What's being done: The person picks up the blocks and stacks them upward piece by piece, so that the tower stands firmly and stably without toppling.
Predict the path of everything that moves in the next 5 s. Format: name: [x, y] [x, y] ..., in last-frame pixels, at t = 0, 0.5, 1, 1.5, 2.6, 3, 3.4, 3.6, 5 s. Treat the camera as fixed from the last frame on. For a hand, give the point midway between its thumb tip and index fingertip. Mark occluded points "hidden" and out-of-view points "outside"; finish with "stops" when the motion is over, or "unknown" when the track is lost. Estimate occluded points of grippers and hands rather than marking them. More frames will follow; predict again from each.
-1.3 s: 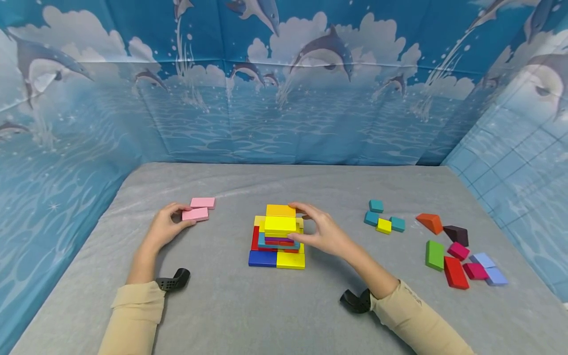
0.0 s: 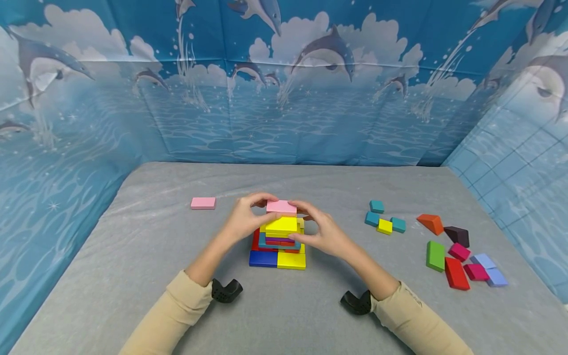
pink rectangular block: [203, 203] [203, 203] [206, 203] [268, 217] [282, 220] stops
teal square block: [377, 206] [377, 206] [377, 206] [377, 206] [377, 206] [377, 206] [377, 206] [377, 206] [276, 203]
left hand: [288, 208] [228, 196] [216, 202] [273, 219] [287, 220] [287, 220] [287, 219] [286, 220] [282, 213]
right hand: [298, 219] [298, 220] [298, 220] [298, 220] [299, 220] [315, 210] [382, 199] [389, 205] [290, 204]

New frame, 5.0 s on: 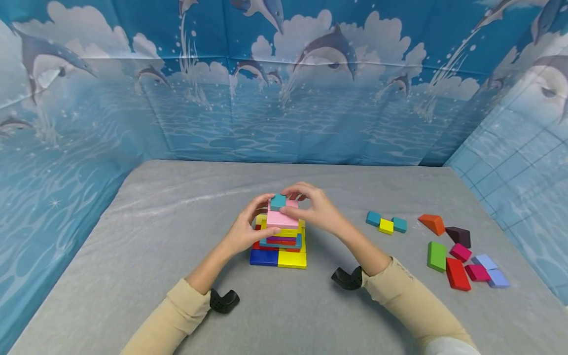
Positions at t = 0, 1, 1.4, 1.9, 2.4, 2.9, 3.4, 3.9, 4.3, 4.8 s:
teal square block: [374, 218] [374, 218] [373, 217] [314, 200] [291, 202] stops
yellow square block: [386, 226] [386, 226] [386, 226] [386, 226] [386, 226] [386, 226] [386, 226] [386, 226] [370, 215] [292, 212]
right hand: [291, 203] [374, 208] [380, 216] [325, 202] [299, 204] [299, 204] [367, 203] [395, 227] [379, 217] [305, 215]

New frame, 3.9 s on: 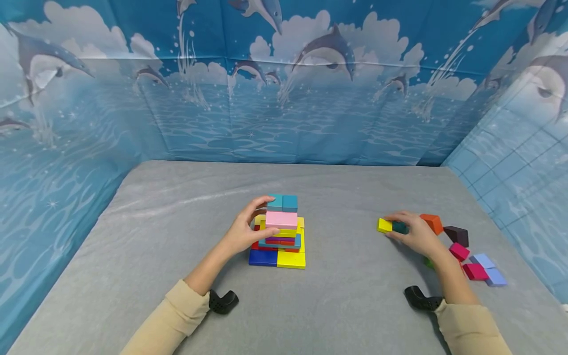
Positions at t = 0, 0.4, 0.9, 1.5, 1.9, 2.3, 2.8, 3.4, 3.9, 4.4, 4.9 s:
yellow square block: [384, 226] [368, 215] [291, 212] [274, 215] stops
teal square block: [399, 227] [399, 227] [399, 227] [399, 227] [399, 227] [399, 227] [397, 223] [317, 211] [293, 216] stops
right hand: [394, 226] [378, 217] [304, 215] [286, 219] [305, 208] [390, 205] [405, 223] [329, 215] [302, 221] [301, 219] [316, 214]

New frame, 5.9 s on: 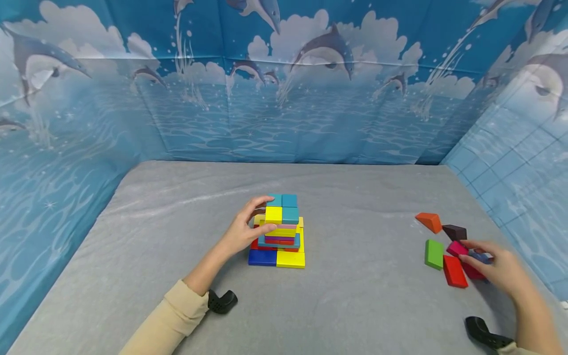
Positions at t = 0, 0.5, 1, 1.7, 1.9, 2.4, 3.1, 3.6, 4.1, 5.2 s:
magenta square block: [457, 248] [430, 220] [307, 195] [277, 200] stops
light blue square block: [481, 257] [481, 257] [481, 257] [481, 257] [481, 257] [481, 257] [478, 257] [469, 253] [461, 239] [291, 197]
right hand: [467, 250] [437, 222] [318, 197] [285, 199] [289, 197] [407, 206] [484, 254] [472, 250] [462, 238] [298, 198]

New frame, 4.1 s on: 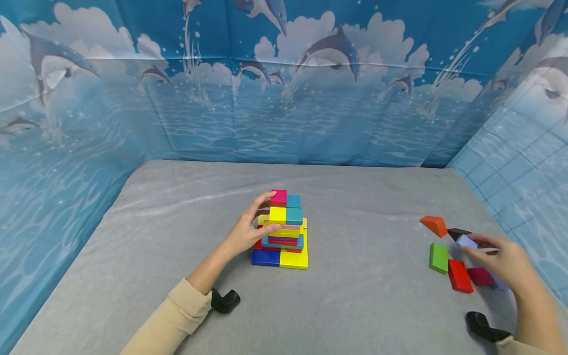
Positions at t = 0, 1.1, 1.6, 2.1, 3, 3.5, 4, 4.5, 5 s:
light blue square block: [467, 243] [295, 196] stops
magenta square block: [480, 276] [480, 276] [480, 276] [480, 276] [467, 254] [345, 208] [282, 209] stops
right hand: [468, 242] [301, 198] [306, 198] [441, 226] [471, 254] [356, 212] [290, 213] [286, 214] [325, 205]

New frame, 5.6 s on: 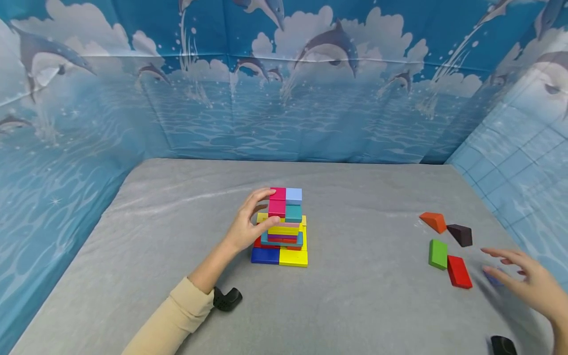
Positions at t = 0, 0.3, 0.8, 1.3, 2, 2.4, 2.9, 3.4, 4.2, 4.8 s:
light blue square block: [493, 279] [497, 277] [494, 269] [374, 214] [298, 208] stops
right hand: [487, 256] [503, 274] [496, 265] [382, 218] [304, 213] [301, 208] [305, 211] [301, 206] [400, 216] [459, 267]

